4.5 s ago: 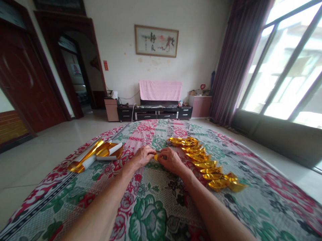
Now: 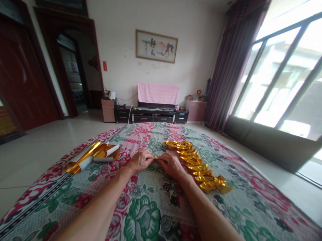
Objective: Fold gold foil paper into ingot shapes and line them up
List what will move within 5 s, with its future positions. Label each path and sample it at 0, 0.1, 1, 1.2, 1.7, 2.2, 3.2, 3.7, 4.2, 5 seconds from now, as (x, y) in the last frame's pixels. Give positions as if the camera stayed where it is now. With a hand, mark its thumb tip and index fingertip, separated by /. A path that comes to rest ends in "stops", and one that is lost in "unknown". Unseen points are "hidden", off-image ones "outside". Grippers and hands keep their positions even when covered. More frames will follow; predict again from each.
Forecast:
left hand: (152, 159)/(153, 162) (152, 157)/(152, 161) (153, 157)/(153, 156) (153, 157)/(154, 157) (152, 155)/(154, 158) (155, 157)/(157, 158) (156, 157)/(157, 158) (154, 155)/(154, 157) stops
right hand: (160, 160)/(157, 162) (161, 159)/(157, 159) (161, 156)/(158, 156) (161, 157)/(159, 155) (161, 159)/(158, 158) (160, 158)/(157, 159) (160, 157)/(156, 158) (160, 156)/(158, 158) (161, 155)/(158, 156) (161, 154)/(158, 154)

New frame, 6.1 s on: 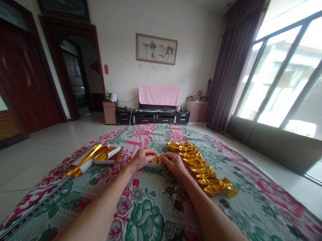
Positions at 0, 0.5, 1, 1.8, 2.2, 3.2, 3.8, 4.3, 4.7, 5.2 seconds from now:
folded gold foil ingot: (157, 159) (155, 156) (156, 157) (158, 156) (158, 156) (160, 156) (159, 152) (158, 153) stops
right hand: (163, 156)/(160, 160) (163, 155)/(160, 154) (159, 159)/(158, 159) (159, 157)/(159, 156) (160, 157)/(158, 155) (164, 156)/(159, 155) (164, 153)/(159, 151) stops

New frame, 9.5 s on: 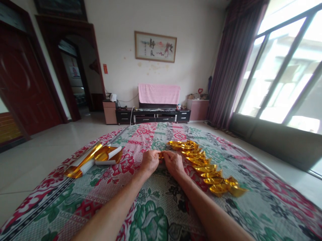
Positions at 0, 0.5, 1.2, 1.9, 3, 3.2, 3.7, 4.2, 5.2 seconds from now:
folded gold foil ingot: (161, 155) (160, 152) (160, 151) (161, 151) (178, 147) (178, 147) (178, 146) (175, 145) (175, 145)
left hand: (158, 153)/(162, 152) (154, 153)/(160, 149) (152, 148)/(155, 143) (155, 152)/(158, 153) (172, 148)/(174, 149) (173, 148)/(175, 149) (173, 148)/(176, 146) (152, 147)/(155, 146) unknown
right hand: (166, 153)/(160, 155) (167, 156)/(162, 151) (165, 154)/(161, 156) (172, 149)/(167, 147) (186, 150)/(181, 146) (185, 150)/(180, 147) (186, 151)/(180, 147) (165, 152)/(158, 152) (118, 175)/(114, 172)

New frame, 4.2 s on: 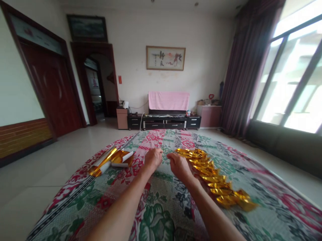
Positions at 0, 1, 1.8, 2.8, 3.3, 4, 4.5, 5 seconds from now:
white-backed gold foil sheet: (122, 157) hidden (129, 155) (147, 158) (156, 161) (158, 158) (155, 160) (153, 159)
right hand: (172, 159)/(167, 158) (131, 177)/(127, 174) (144, 160)/(141, 157) (154, 156)/(152, 152) (164, 151)/(157, 153) (163, 156)/(161, 151) (159, 156)/(156, 153) (159, 155)/(159, 151)

